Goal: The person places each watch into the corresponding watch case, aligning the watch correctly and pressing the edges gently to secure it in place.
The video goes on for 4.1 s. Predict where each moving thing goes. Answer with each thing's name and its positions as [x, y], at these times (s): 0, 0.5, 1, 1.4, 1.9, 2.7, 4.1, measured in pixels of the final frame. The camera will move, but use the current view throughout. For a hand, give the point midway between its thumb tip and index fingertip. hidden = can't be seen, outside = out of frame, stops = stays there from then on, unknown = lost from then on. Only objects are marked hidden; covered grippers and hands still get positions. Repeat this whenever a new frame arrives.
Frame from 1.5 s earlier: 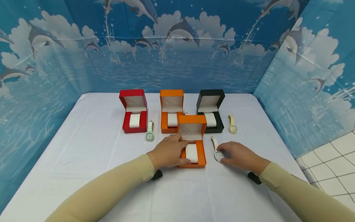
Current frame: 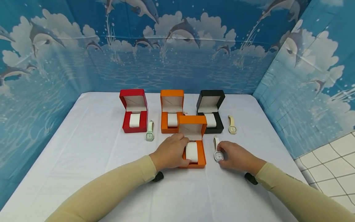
white wristwatch: [219, 155] [218, 154] [218, 152] [218, 151] [218, 148] [217, 142] [204, 140]
white watch cushion: [192, 152] [192, 152] [192, 151] [192, 150] [193, 147] [194, 136] [191, 133]
left hand: [195, 153] [195, 152] [195, 152] [196, 150] [196, 147] [197, 137] [195, 132]
right hand: [224, 158] [224, 157] [224, 155] [223, 154] [223, 152] [223, 145] [211, 142]

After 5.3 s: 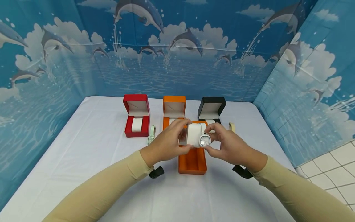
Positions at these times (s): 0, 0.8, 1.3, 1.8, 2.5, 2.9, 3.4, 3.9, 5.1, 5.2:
white wristwatch: [205, 140] [203, 134] stops
right hand: [211, 142] [209, 134] [208, 128] [209, 128] [208, 128] stops

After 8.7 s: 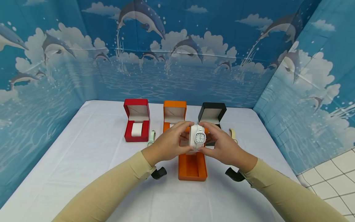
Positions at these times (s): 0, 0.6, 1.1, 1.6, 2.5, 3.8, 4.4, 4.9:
white wristwatch: [200, 138] [200, 138] [200, 138] [200, 139] [200, 139] [200, 140] [200, 140] [199, 145]
white watch cushion: [197, 137] [196, 137] [197, 137] [198, 138] [198, 138] [198, 139] [198, 140] [197, 145]
left hand: [200, 136] [199, 136] [200, 136] [201, 137] [202, 137] [202, 138] [202, 140] [200, 145]
right hand: [202, 136] [201, 136] [202, 136] [202, 137] [202, 137] [202, 138] [203, 139] [205, 145]

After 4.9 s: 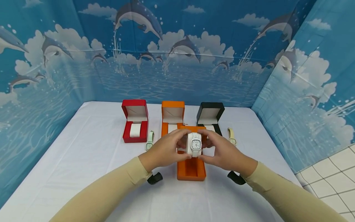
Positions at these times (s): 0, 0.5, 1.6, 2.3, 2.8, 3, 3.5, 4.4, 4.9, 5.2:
white wristwatch: [196, 145] [196, 151] [193, 160] stops
white watch cushion: [194, 144] [195, 151] [192, 161] [191, 162] stops
left hand: [197, 144] [197, 151] [195, 162] [194, 163] stops
right hand: [202, 145] [203, 151] [200, 162] stops

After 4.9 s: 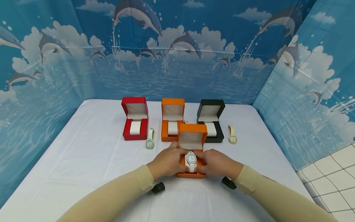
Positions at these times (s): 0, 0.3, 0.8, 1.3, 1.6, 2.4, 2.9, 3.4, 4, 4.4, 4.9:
left hand: [194, 161] [194, 162] [194, 162] [194, 162] [194, 162] [194, 163] [194, 162] [187, 149] [187, 128] [187, 129] [188, 132]
right hand: [199, 161] [199, 161] [199, 162] [199, 162] [200, 161] [200, 161] [200, 162] [201, 152] [207, 125] [207, 127] [205, 133]

